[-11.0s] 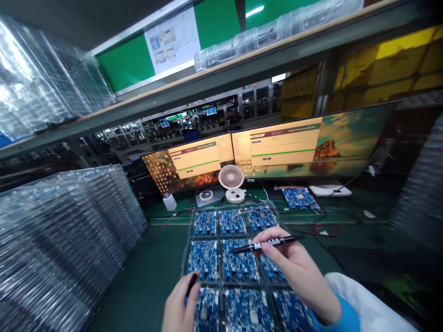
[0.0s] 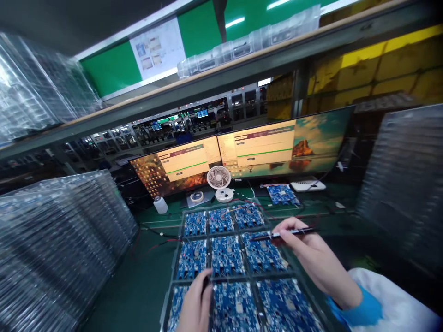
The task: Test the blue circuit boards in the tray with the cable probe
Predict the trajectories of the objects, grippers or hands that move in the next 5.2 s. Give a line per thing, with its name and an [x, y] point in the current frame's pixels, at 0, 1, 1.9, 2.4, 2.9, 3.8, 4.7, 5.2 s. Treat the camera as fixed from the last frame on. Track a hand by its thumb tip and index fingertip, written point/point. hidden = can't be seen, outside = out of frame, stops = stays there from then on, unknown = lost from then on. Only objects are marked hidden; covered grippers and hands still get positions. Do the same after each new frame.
black marker pen: [284, 233] [354, 271] [327, 270] hidden hidden [295, 224] [306, 226] [312, 227]
red and black cable: hidden [288, 216] [288, 216] [262, 206] [267, 205] [277, 230] [274, 235] [278, 234]
black cable probe with yellow wires: hidden hidden hidden hidden hidden [274, 222] [274, 226] [278, 231]
right hand: [281, 227]/[280, 232] [347, 269]/[338, 267] [335, 268]/[325, 275] unknown

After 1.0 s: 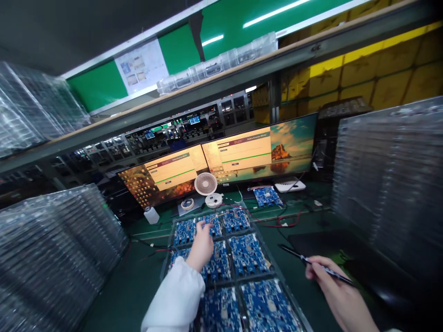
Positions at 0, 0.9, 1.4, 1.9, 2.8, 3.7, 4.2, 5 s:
black marker pen: [318, 266] [298, 267] hidden hidden [273, 225] [281, 226] stops
red and black cable: [267, 219] [267, 219] [245, 209] [247, 208] [253, 233] [254, 237] [257, 235] [240, 217]
black cable probe with yellow wires: hidden hidden hidden hidden [253, 221] [254, 224] [256, 228] [261, 238]
left hand: [208, 239]/[213, 227] [211, 218]/[211, 217] [216, 213]/[216, 211] [224, 213]/[225, 212] [235, 241]/[236, 243] [231, 234]/[238, 233] [238, 242]/[237, 243] [234, 218]/[237, 215]
right hand: [311, 264]/[307, 262] [303, 264]/[297, 271] unknown

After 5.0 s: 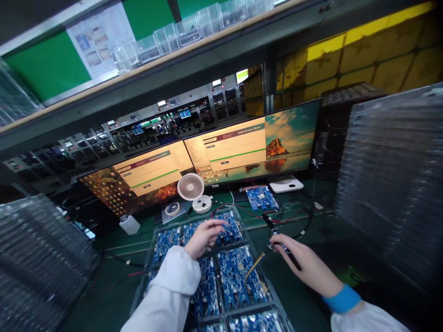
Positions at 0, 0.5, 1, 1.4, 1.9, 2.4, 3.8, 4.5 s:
black marker pen: [282, 243] [288, 239] [292, 229] [295, 228] [295, 232] [295, 231] [298, 241] [298, 241]
red and black cable: [230, 226] [219, 209] [219, 209] [219, 209] [219, 209] [219, 202] [236, 157] [224, 191]
black cable probe with yellow wires: [255, 266] [254, 258] [241, 232] [240, 224] stops
left hand: [222, 231]/[226, 226] [244, 282]/[246, 277] [223, 232]/[228, 231] [225, 225]/[228, 223] [226, 227]/[230, 225] [212, 219]/[209, 209] [221, 180]/[227, 179] [206, 217]/[211, 214]
right hand: [278, 249]/[268, 243] [281, 243]/[272, 237] [309, 251]/[287, 244] [312, 252]/[290, 241] [315, 256]/[290, 245] [314, 258]/[290, 245] [307, 256]/[290, 245] [303, 254]/[291, 247]

